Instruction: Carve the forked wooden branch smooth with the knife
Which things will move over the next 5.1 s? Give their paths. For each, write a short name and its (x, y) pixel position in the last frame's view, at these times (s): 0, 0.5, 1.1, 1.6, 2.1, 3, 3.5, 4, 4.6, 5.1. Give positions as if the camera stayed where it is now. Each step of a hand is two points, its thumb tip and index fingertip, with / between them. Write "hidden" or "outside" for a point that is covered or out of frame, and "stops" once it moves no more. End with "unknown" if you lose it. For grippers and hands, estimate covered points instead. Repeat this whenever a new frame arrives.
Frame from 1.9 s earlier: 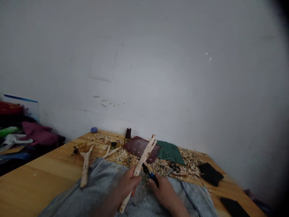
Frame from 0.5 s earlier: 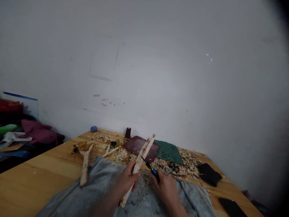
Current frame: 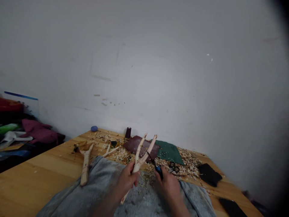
blue and black handled knife: (157, 168) (159, 167) (157, 170) (162, 168) (163, 166) (154, 171) (163, 165) (167, 164) (167, 164) (152, 174)
left hand: (139, 172)/(139, 163) (140, 173)/(139, 161) (140, 168)/(138, 162) (141, 168)/(139, 173) (142, 170)/(140, 173) (139, 171)/(140, 165) (140, 174)/(142, 173) (141, 174)/(141, 175) (140, 174)/(140, 176) (138, 172)/(138, 169)
right hand: (157, 172)/(158, 173) (159, 171)/(160, 172) (158, 173)/(158, 172) (160, 170)/(161, 171) (162, 169)/(163, 169) (155, 175)/(156, 176) (164, 168)/(165, 168) (166, 168)/(167, 168) (167, 168)/(167, 168) (153, 178)/(153, 179)

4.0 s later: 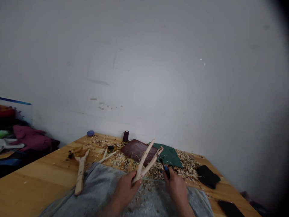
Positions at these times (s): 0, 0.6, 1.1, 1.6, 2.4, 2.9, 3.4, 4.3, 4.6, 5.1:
pale forked wooden branch: (139, 175) (139, 174) (136, 171) (140, 172) (136, 171) (137, 173) (136, 174) (141, 182) stops
blue and black handled knife: (166, 168) (166, 168) (151, 178) (158, 173) (149, 179) (161, 170) (160, 172) (160, 178) stops
left hand: (139, 180)/(139, 181) (138, 180)/(138, 181) (136, 177)/(136, 175) (136, 179)/(138, 173) (135, 178)/(136, 173) (138, 179)/(137, 180) (140, 174)/(137, 180) (146, 184)/(146, 185) stops
right hand: (165, 172)/(165, 172) (165, 172)/(166, 172) (152, 183)/(152, 184) (158, 178)/(159, 177) (150, 185)/(151, 186) (161, 174)/(162, 172) (159, 177)/(159, 177) (160, 180)/(159, 176) (162, 178)/(162, 176) (163, 180)/(162, 176)

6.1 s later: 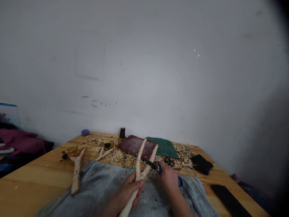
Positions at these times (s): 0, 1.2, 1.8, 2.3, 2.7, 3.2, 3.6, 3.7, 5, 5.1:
blue and black handled knife: (159, 169) (159, 170) (197, 166) (161, 168) (159, 169) (161, 168) (164, 166) (160, 169) (157, 172) (155, 173)
left hand: (143, 180)/(146, 176) (145, 181)/(145, 172) (143, 177)/(143, 170) (144, 178)/(144, 170) (145, 181)/(145, 172) (145, 182)/(146, 173) (144, 180)/(144, 171) (144, 179)/(144, 172) (144, 177)/(142, 170) (144, 176)/(142, 169)
right hand: (161, 170)/(159, 167) (160, 172)/(159, 169) (192, 155)/(190, 159) (161, 169)/(159, 167) (160, 171)/(159, 169) (163, 168)/(162, 167) (163, 166)/(163, 165) (160, 170)/(159, 168) (158, 173)/(157, 171) (156, 174)/(155, 173)

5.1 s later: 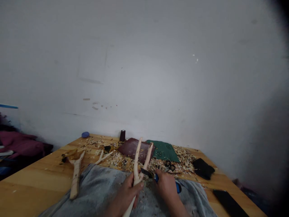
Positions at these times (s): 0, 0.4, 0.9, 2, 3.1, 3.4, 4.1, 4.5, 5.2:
blue and black handled knife: (156, 177) (159, 174) (167, 170) (161, 172) (157, 176) (159, 174) (158, 174) (171, 168) (160, 173)
left hand: (144, 181)/(142, 173) (144, 182)/(144, 175) (145, 186)/(144, 177) (146, 187)/(145, 176) (146, 187)/(145, 175) (145, 188)/(146, 179) (145, 188)/(145, 177) (146, 188)/(146, 177) (145, 190)/(146, 179)
right hand: (157, 179)/(156, 177) (161, 176)/(159, 175) (166, 171)/(166, 171) (162, 173)/(161, 172) (159, 177)/(157, 176) (162, 176)/(159, 175) (160, 177)/(159, 175) (170, 169)/(171, 169) (163, 175)/(161, 174)

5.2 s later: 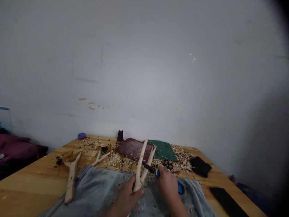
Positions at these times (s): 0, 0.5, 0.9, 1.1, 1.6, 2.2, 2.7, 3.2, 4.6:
pale forked wooden branch: (139, 184) (138, 183) (138, 183) (137, 181) (134, 180) stops
blue and black handled knife: (158, 173) (172, 167) (167, 168) (163, 170) (158, 173) (154, 177) (151, 179) (151, 179) (157, 173)
left hand: (143, 190)/(144, 180) (144, 186)/(144, 178) (142, 186)/(144, 177) (142, 184)/(143, 176) (140, 181)/(140, 177) (140, 181)/(139, 176) (140, 183)/(138, 183) (141, 182)/(138, 183) (142, 183)/(141, 181)
right hand: (161, 175)/(159, 174) (171, 167)/(171, 166) (164, 169)/(164, 169) (162, 171)/(161, 170) (159, 176)/(157, 175) (156, 178)/(154, 177) (154, 181)/(152, 179) (152, 181)/(151, 180) (157, 175)/(157, 174)

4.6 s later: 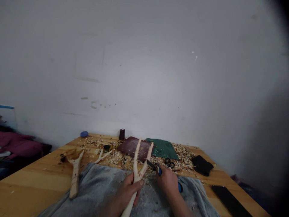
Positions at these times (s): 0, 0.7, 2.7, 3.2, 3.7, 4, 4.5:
blue and black handled knife: (159, 171) (156, 174) (161, 169) (156, 175) (159, 173) (168, 167) (154, 175)
right hand: (159, 173)/(159, 172) (157, 176)/(155, 174) (161, 172)/(160, 170) (158, 175)/(155, 173) (160, 173)/(157, 171) (166, 167)/(166, 167) (157, 177)/(154, 174)

